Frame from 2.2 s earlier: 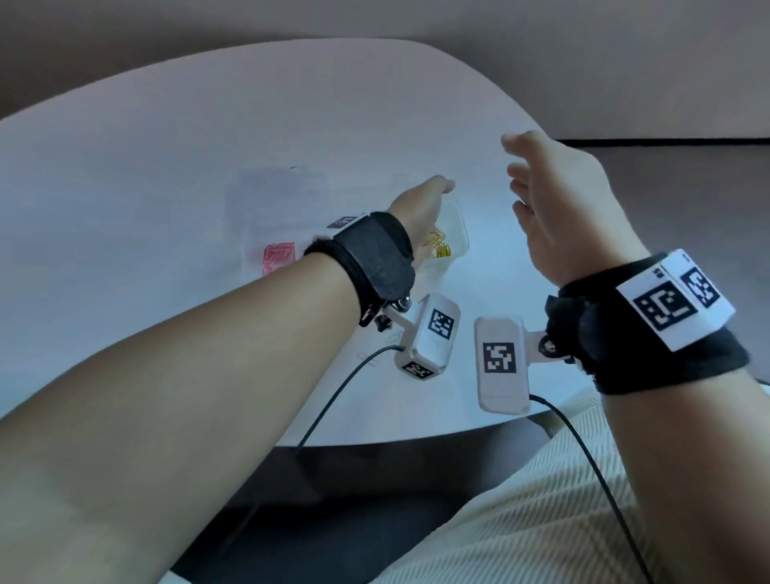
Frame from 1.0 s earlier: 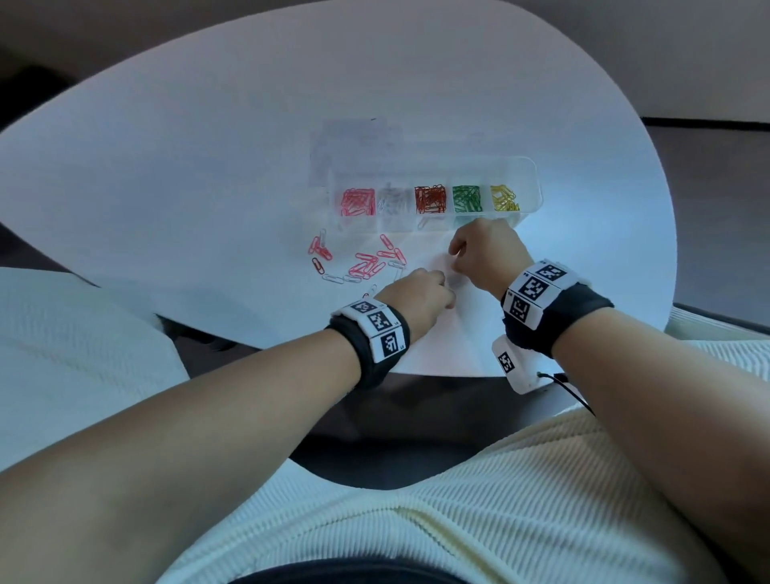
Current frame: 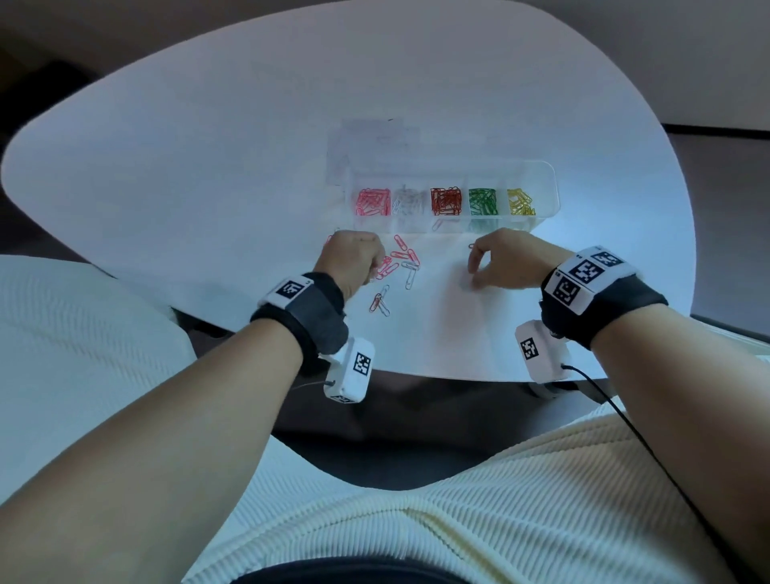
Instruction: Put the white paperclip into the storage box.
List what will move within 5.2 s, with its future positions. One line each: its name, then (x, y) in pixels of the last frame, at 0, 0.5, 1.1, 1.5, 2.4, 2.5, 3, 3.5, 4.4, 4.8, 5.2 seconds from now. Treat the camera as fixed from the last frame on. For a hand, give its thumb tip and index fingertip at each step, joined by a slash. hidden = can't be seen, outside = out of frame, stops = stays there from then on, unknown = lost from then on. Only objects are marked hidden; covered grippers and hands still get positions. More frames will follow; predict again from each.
white paperclip: (384, 308) (386, 311) (389, 314) (391, 316) (381, 294) (381, 294) (386, 293) hidden hidden hidden (387, 193)
left hand: (373, 258)/(378, 266) (389, 314)/(392, 307) (389, 307)/(391, 292) (385, 312)/(388, 310) (364, 274)/(357, 270) (374, 268)/(369, 280) (380, 294)/(378, 291) (388, 302)/(374, 299) (369, 179)/(376, 150) (384, 186)/(398, 188) (395, 162)/(400, 170)
right hand: (471, 280)/(474, 276) (465, 270)/(471, 272) (435, 272)/(425, 273) (432, 291)/(427, 290) (438, 294)/(452, 289) (436, 299)/(455, 290) (450, 275)/(450, 267) (420, 287)/(420, 287) (456, 242)/(459, 227) (448, 196)/(444, 180) (418, 131)/(418, 168)

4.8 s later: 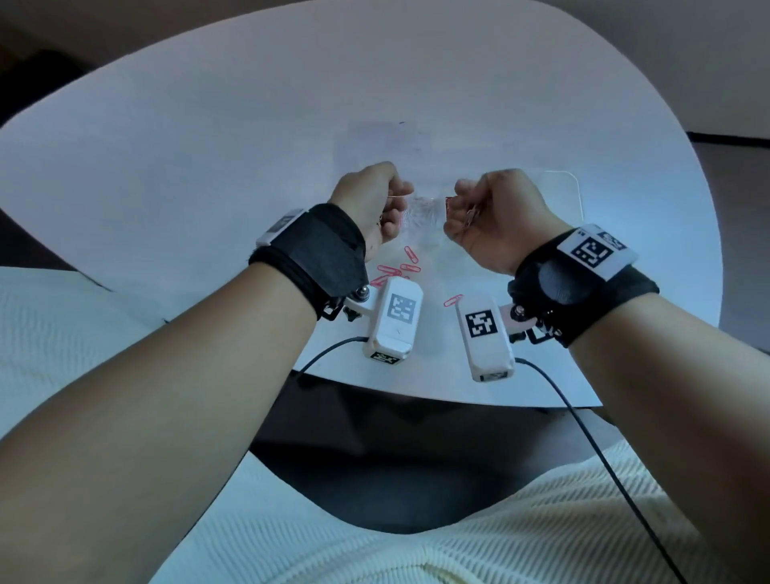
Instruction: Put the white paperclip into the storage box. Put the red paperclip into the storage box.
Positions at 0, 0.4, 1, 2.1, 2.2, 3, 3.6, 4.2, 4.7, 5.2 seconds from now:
red paperclip: (336, 276) (336, 276) (336, 276) (336, 276) (336, 276) (336, 276) (336, 277) (346, 291) (391, 255) (449, 211)
red paperclip: (494, 261) (494, 261) (494, 261) hidden hidden hidden (483, 263) (450, 283) (449, 258) (475, 209)
left hand: (397, 196)/(413, 199) (411, 170)/(415, 178) (393, 216)/(411, 212) (380, 320)/(369, 319) (376, 321)/(374, 319) (295, 280)/(303, 276) (327, 278)/(340, 268) (341, 299)/(337, 295) (356, 246)/(350, 267) (442, 202)/(441, 230)
right hand: (468, 210)/(464, 192) (437, 137)/(433, 176) (504, 244)/(501, 253) (464, 280)/(466, 271) (454, 300)/(460, 281) (476, 280)/(474, 291) (493, 265)/(481, 263) (453, 284)/(456, 292) (456, 265)/(461, 270) (479, 199)/(478, 213)

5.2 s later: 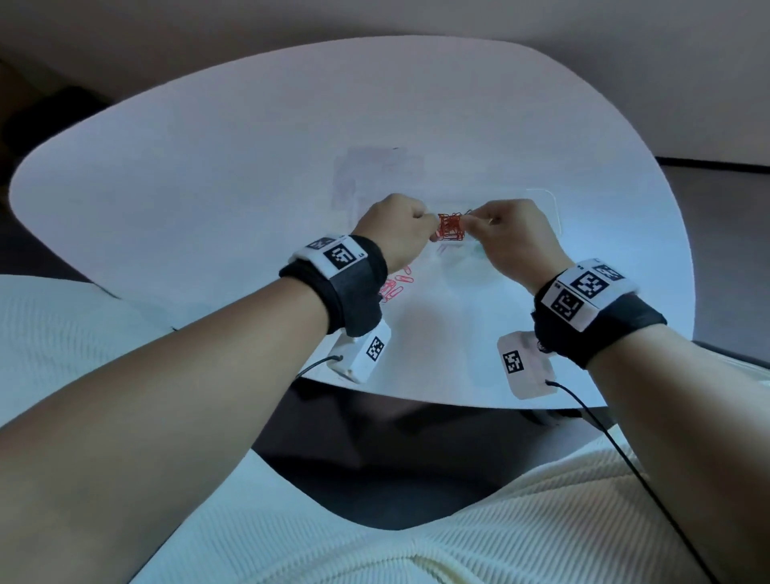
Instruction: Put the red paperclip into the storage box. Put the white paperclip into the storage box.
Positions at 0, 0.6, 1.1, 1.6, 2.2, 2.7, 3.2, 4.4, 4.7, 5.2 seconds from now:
left hand: (430, 217)/(430, 241) (460, 202)/(463, 202) (314, 238)/(320, 233) (327, 279)/(338, 275) (382, 277)/(391, 269) (370, 277)/(377, 271) (356, 268)/(346, 275) (388, 248)/(365, 255) (367, 190)/(349, 209) (357, 206)/(353, 217)
right hand: (465, 213)/(464, 227) (530, 194)/(520, 185) (421, 246)/(417, 235) (393, 226)/(383, 227) (430, 292)/(423, 296) (447, 305)/(438, 297) (465, 275)/(447, 272) (422, 282)/(438, 277) (421, 257)/(432, 244) (367, 196)/(375, 184)

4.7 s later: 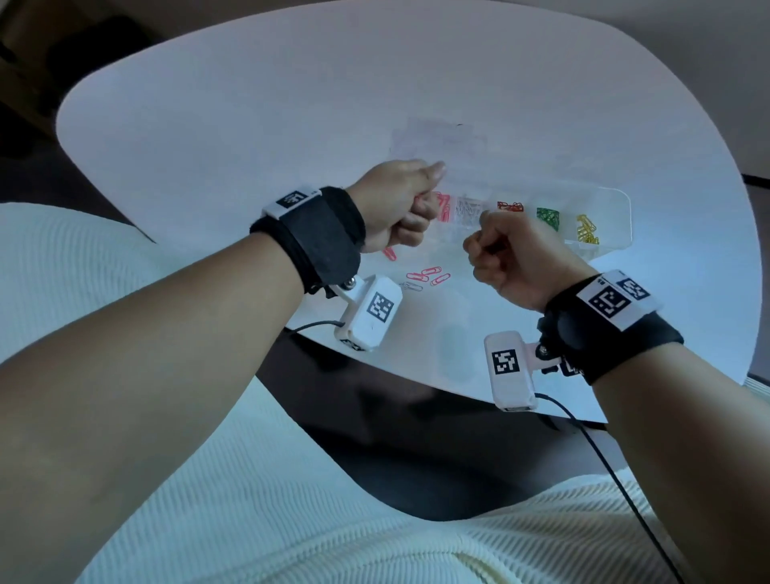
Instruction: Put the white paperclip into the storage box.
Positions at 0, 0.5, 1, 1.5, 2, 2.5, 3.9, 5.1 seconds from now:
bunch of pink paperclips: (428, 276) (428, 276) (428, 276) (434, 274) (439, 272) (443, 271) (451, 271) hidden
left hand: (441, 166)/(420, 185) (423, 182)/(416, 194) (424, 180)/(443, 156) (391, 259)/(369, 238) (384, 251)/(381, 242) (379, 258)/(381, 251) (369, 257)/(365, 245) (374, 265)/(374, 261)
right hand: (486, 246)/(504, 235) (441, 172)/(448, 160) (480, 244)/(447, 242) (446, 290)/(418, 292) (450, 290)/(445, 302) (460, 270)/(443, 266) (460, 278)/(451, 273) (424, 286)/(408, 272)

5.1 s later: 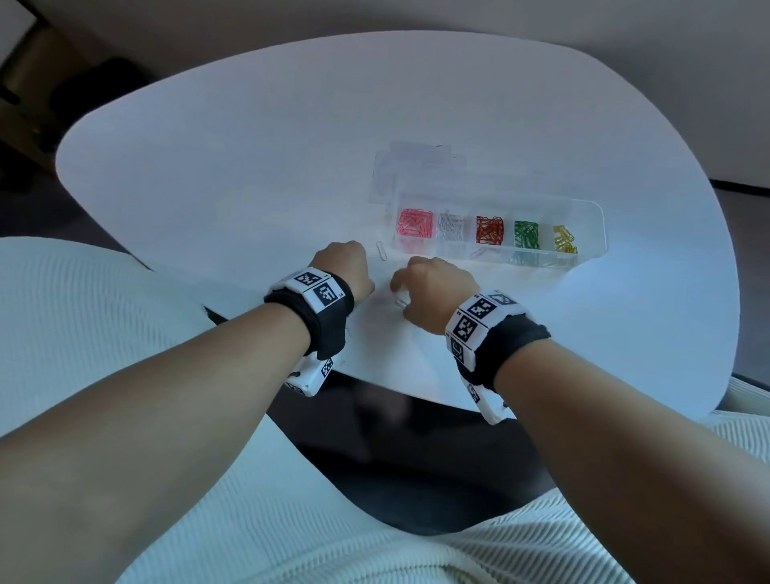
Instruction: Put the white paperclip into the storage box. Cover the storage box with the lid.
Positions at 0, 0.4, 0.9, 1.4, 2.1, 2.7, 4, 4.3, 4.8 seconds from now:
clear storage box lid: (493, 179) (493, 179) (493, 179) (493, 179) (493, 179) (493, 179) (493, 179) (483, 198) (486, 189)
bunch of white paperclips: (401, 302) (401, 302) (401, 302) hidden hidden (436, 269) hidden hidden hidden
left hand: (360, 282)/(361, 277) (362, 276)/(364, 275) (399, 199)/(406, 192) (360, 212)/(368, 202) (358, 259)/(361, 261) (373, 249)/(368, 230) (422, 169)/(391, 152) (391, 175)/(392, 183) (366, 173)/(391, 162)
right hand: (409, 300)/(394, 287) (449, 294)/(419, 294) (432, 214)/(415, 205) (399, 308)/(394, 281) (412, 307)/(415, 308) (450, 276)/(442, 275) (604, 198)/(590, 224) (591, 225)/(582, 225) (609, 230)/(597, 212)

